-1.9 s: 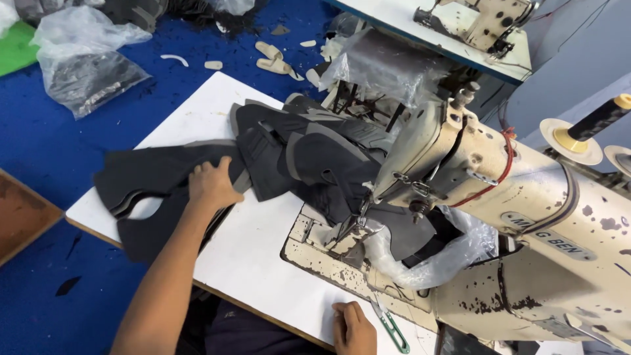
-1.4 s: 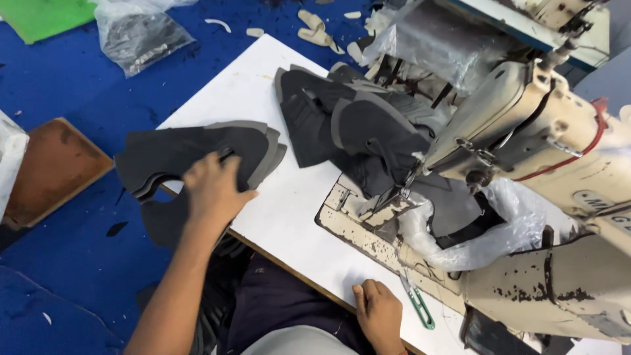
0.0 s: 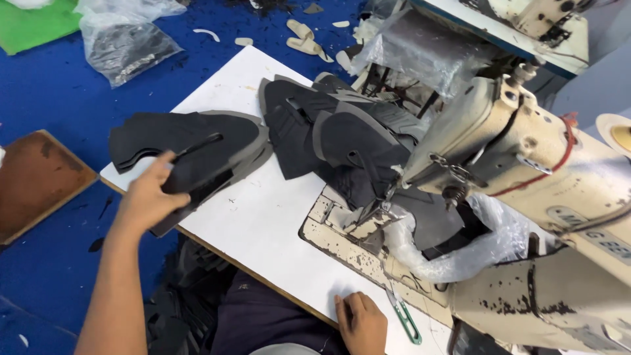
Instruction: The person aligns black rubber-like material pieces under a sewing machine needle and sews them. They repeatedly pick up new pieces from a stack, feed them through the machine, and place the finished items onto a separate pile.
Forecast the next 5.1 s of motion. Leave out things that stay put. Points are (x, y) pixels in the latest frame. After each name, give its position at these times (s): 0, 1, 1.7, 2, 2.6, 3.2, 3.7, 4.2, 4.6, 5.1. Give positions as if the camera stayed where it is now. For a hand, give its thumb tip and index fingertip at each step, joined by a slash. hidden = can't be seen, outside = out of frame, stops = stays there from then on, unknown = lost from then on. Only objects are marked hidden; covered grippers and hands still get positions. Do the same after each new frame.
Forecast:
black shoe upper with grey edge: (187, 153) (260, 248) (328, 309) (336, 301) (355, 290) (360, 310) (348, 311) (351, 314) (349, 314) (363, 321)
small black strip: hidden hidden hidden (467, 267) (371, 301) (364, 306) (356, 302) (351, 303) (352, 303) (359, 308)
left hand: (188, 201)/(174, 155) (235, 291)/(232, 279) (307, 332)/(311, 315) (313, 321)/(315, 307) (339, 297)/(345, 283) (351, 305)/(351, 290) (342, 312)/(342, 301) (335, 311)/(338, 305) (344, 314)/(341, 310) (347, 320)/(343, 313)
right hand: (339, 298)/(348, 307) (431, 242)/(434, 234) (416, 253)/(416, 236) (461, 264)/(470, 265) (349, 343)/(347, 330) (356, 319)/(364, 300) (368, 320)/(373, 309) (362, 317)/(368, 307) (370, 320)/(371, 308) (377, 330)/(381, 313)

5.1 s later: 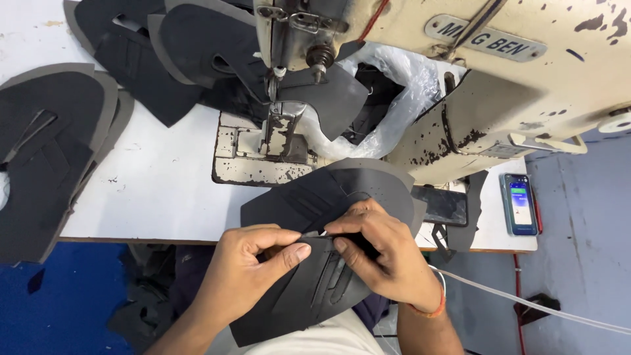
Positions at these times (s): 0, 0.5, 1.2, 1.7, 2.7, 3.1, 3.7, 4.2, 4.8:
black shoe upper with grey edge: (320, 247) (348, 222) (289, 158) (284, 160) (291, 151) (291, 150) (283, 144) (286, 154) (295, 153)
black shoe upper with grey edge: (221, 57) (221, 57) (221, 57) (221, 57) (221, 82) (259, 33) (241, 15) (251, 19) (251, 19)
small black strip: (312, 236) (334, 221) (279, 117) (280, 119) hidden hidden hidden hidden hidden
left hand: (306, 252)/(301, 246) (334, 232)/(332, 230) (286, 121)/(287, 124) (284, 126)/(283, 127) (281, 126)/(280, 127) (284, 121)/(283, 112) (272, 117)/(275, 107) (276, 125)/(276, 121) (284, 127)/(282, 125)
right hand: (337, 249)/(333, 232) (350, 229)/(357, 220) (306, 132)/(302, 115) (309, 137)/(307, 118) (334, 112)/(330, 106) (297, 96)/(285, 65) (309, 49)/(307, 26) (311, 172)/(317, 153) (292, 171)/(305, 147)

